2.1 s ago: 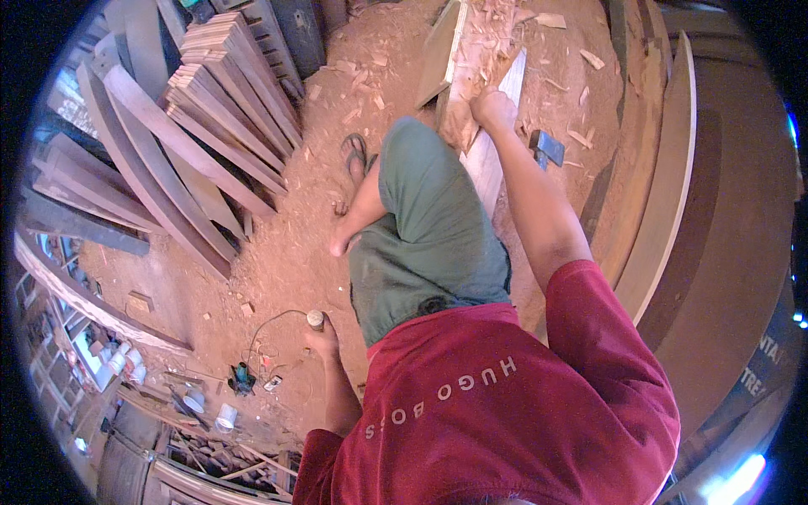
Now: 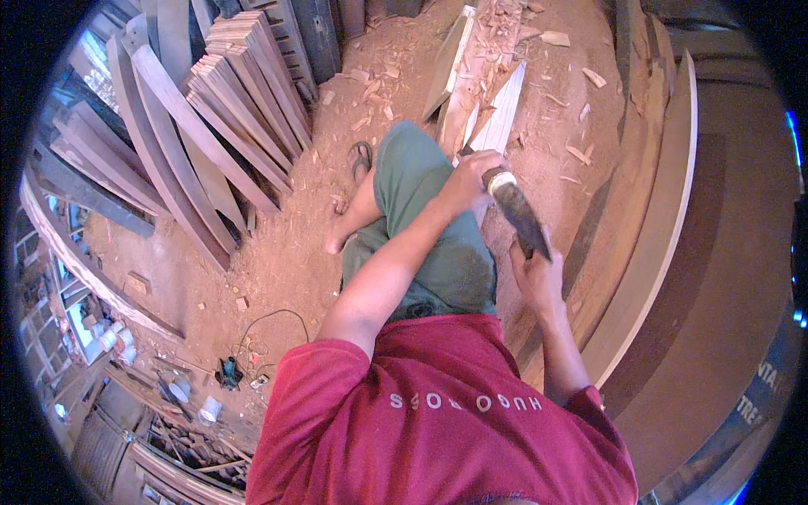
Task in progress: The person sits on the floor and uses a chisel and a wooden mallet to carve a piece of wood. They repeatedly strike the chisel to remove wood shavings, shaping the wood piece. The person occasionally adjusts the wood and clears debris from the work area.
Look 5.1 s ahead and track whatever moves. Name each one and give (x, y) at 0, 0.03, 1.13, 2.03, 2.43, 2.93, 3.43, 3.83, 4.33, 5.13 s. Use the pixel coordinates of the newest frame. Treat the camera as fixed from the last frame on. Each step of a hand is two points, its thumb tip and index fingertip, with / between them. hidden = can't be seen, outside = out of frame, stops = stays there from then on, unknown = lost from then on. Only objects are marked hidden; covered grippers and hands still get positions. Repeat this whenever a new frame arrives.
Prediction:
wooden-handled chisel: (490, 173) (489, 173) (506, 67) (437, 97) (493, 85) (577, 40) (273, 275) (408, 200) (465, 158) (459, 151)
short-handled steel hatchet: (526, 231) (530, 227) (526, 244) (512, 238) (512, 234) (510, 227) (514, 248) (502, 246) (487, 233) (488, 230)
left hand: (504, 190)/(501, 174) (504, 189)/(502, 173) (515, 89)/(509, 65) (448, 116)/(443, 101) (502, 108)/(516, 88) (581, 56)/(615, 26) (294, 255)/(288, 257) (438, 189)/(432, 176) (494, 153)/(482, 155) (475, 145)/(471, 139)
right hand: (519, 251)/(524, 242) (518, 252)/(525, 243) (512, 255)/(519, 244) (499, 242)/(499, 242) (495, 238)/(494, 238) (493, 231)/(496, 230) (498, 256)/(503, 249) (486, 260)/(498, 244) (477, 250)/(490, 232) (477, 253)/(488, 233)

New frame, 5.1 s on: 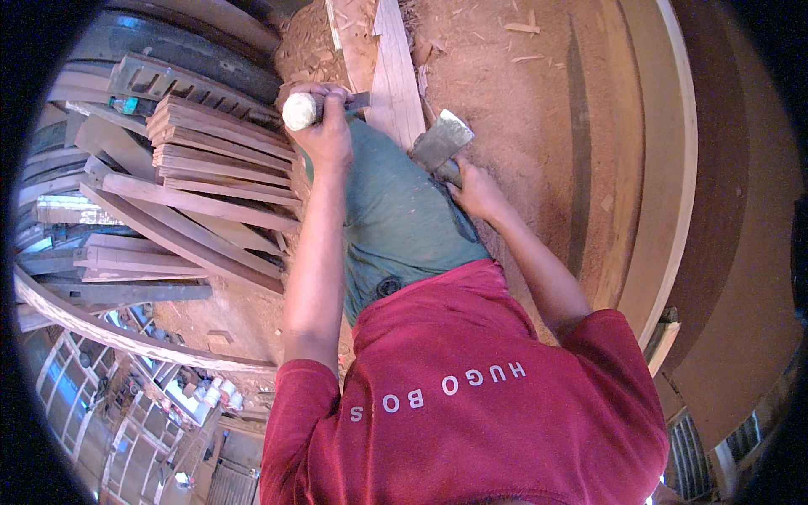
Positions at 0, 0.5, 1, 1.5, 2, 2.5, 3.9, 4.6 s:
wooden-handled chisel: (321, 107) (324, 104) (327, 82) (326, 72) (336, 73) (332, 71) (334, 88) (331, 109)
short-handled steel hatchet: (446, 158) (447, 157) (446, 157) (453, 136) (461, 81) (427, 43) (342, 50) (433, 52)
left hand: (337, 90)/(324, 89) (339, 92)/(330, 89) (343, 67)/(341, 68) (343, 60)/(342, 63) (354, 63)/(353, 65) (348, 56)/(348, 60) (356, 67)/(349, 56) (345, 87)/(337, 82)
right hand: (450, 186)/(456, 159) (448, 186)/(456, 160) (449, 186)/(457, 161) (450, 167)/(461, 140) (452, 120)/(462, 88) (432, 90)/(439, 48) (378, 84)/(383, 44) (439, 101)/(448, 68)

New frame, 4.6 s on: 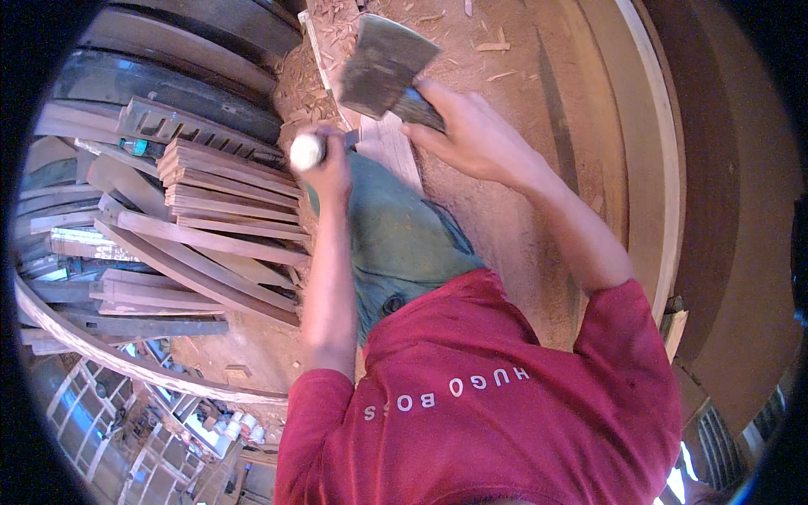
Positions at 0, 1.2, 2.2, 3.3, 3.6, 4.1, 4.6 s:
wooden-handled chisel: (322, 146) (324, 107) (323, 95) (321, 107) (311, 106) (304, 137) (320, 106)
short-handled steel hatchet: (399, 87) (441, 102) (423, 84) (317, 63) (255, 54) (430, 133) (421, 168)
left hand: (333, 126)/(325, 122) (336, 92)/(337, 94) (334, 83)/(334, 81) (336, 83)/(330, 76) (342, 76)/(326, 71) (310, 117)/(305, 124) (333, 90)/(329, 92)
right hand: (409, 130)/(415, 99) (434, 137)/(441, 107) (423, 124)/(431, 101) (355, 90)/(362, 57) (297, 96)/(306, 55) (428, 163)/(439, 149) (425, 193)/(435, 177)

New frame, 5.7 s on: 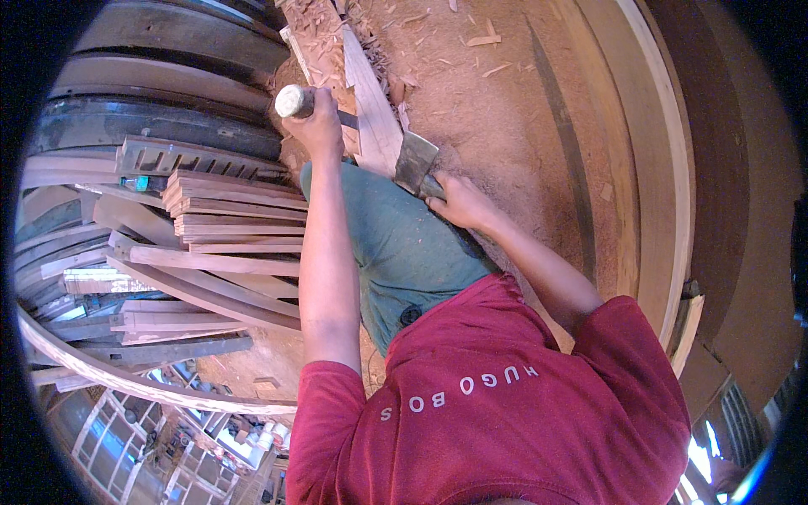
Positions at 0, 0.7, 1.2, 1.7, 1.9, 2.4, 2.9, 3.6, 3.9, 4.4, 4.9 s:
wooden-handled chisel: (311, 107) (313, 103) (353, 138) (301, 149) (313, 119) (313, 120) (315, 120) (310, 87) (305, 99) (314, 90) (311, 90)
short-handled steel hatchet: (423, 174) (262, 22) (136, 30) (423, 116) (425, 162) (420, 172) (421, 172) (423, 169) (422, 171) (399, 73) (283, 38)
left hand: (323, 87)/(317, 88) (323, 83)/(325, 84) (339, 82)/(322, 77) (311, 124)/(304, 128) (322, 102)/(316, 102) (321, 100)/(317, 104) (326, 102)/(319, 103) (319, 68)/(317, 73) (315, 78)/(308, 82) (324, 72)/(323, 74) (326, 72)/(324, 68)
right hand: (431, 201)/(439, 183) (299, 55)/(308, 19) (236, 70)/(250, 30) (424, 151)/(432, 126) (428, 190)/(437, 170) (428, 198)/(436, 179) (428, 198)/(437, 181) (428, 197)/(437, 180) (428, 197)/(435, 180) (403, 113)/(410, 86) (327, 75)/(332, 44)

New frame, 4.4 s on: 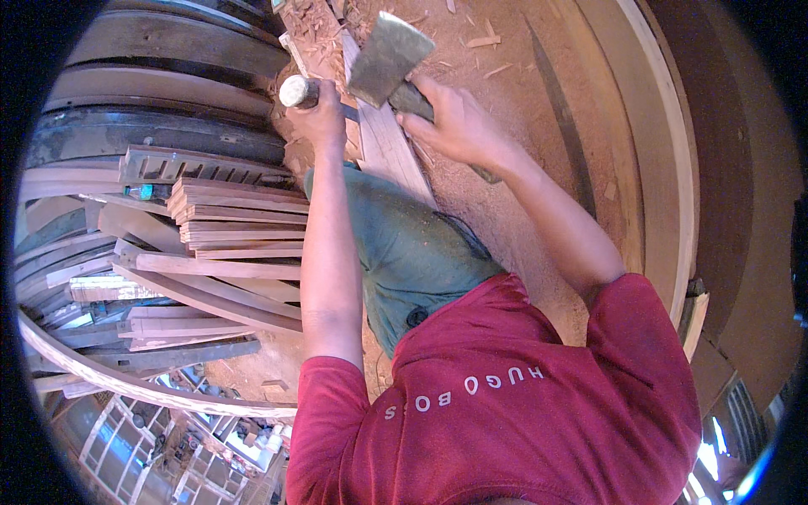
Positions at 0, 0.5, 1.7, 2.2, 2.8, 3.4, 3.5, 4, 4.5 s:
wooden-handled chisel: (314, 97) (311, 97) (388, 143) (356, 131) (296, 122) (301, 114) (302, 108) (301, 92) (304, 93)
short-handled steel hatchet: (399, 78) (281, 48) (456, 170) (449, 166) (433, 178) (432, 179) (432, 178) (428, 133) (319, 12)
left hand: (325, 78)/(323, 81) (326, 78)/(324, 74) (413, 135)/(399, 136) (371, 113)/(357, 114) (301, 102)/(296, 111) (312, 94)/(301, 100) (314, 88)/(302, 93) (317, 72)/(301, 71) (317, 73)/(298, 71)
right hand: (404, 119)/(411, 91) (326, 84)/(330, 53) (443, 204)/(459, 188) (437, 196)/(450, 181) (434, 203)/(443, 185) (433, 205)/(443, 187) (433, 203)/(441, 184) (426, 162)/(435, 140) (344, 39)/(357, 15)

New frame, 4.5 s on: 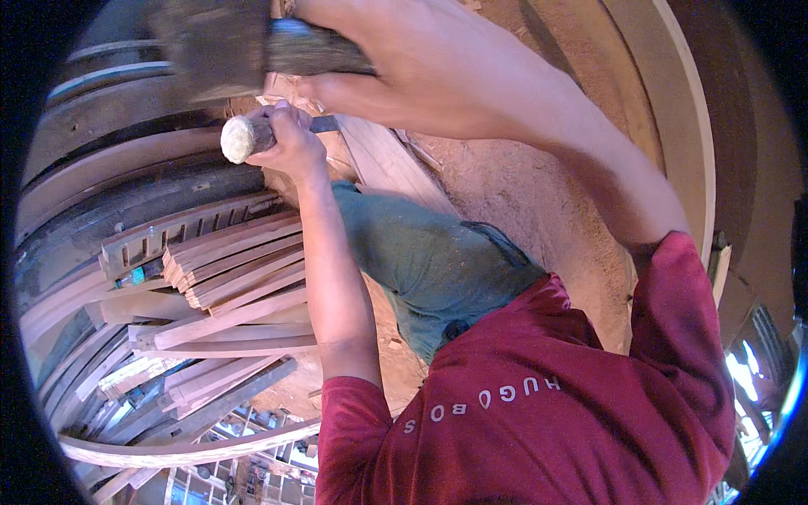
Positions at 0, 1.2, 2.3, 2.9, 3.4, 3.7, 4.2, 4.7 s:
wooden-handled chisel: (270, 133) hidden (273, 142) (274, 145) (274, 135) (271, 117) (270, 106) (243, 146)
short-handled steel hatchet: (259, 44) hidden (437, 163) (440, 163) (440, 167) (418, 130) (198, 59) (158, 54)
left hand: (278, 104)/(253, 108) (303, 97)/(269, 95) (282, 110)/(271, 119) (281, 115)/(274, 123) (284, 101)/(267, 111) (286, 89)/(272, 94) (296, 76)/(269, 77) (252, 118)/(236, 121)
right hand: (317, 79)/(322, 30) (196, 140)/(188, 90) (448, 195)/(452, 173) (450, 192)/(457, 176) (451, 197)/(456, 179) (432, 167)/(432, 137) (266, 84)/(267, 29) (229, 100)/(248, 33)

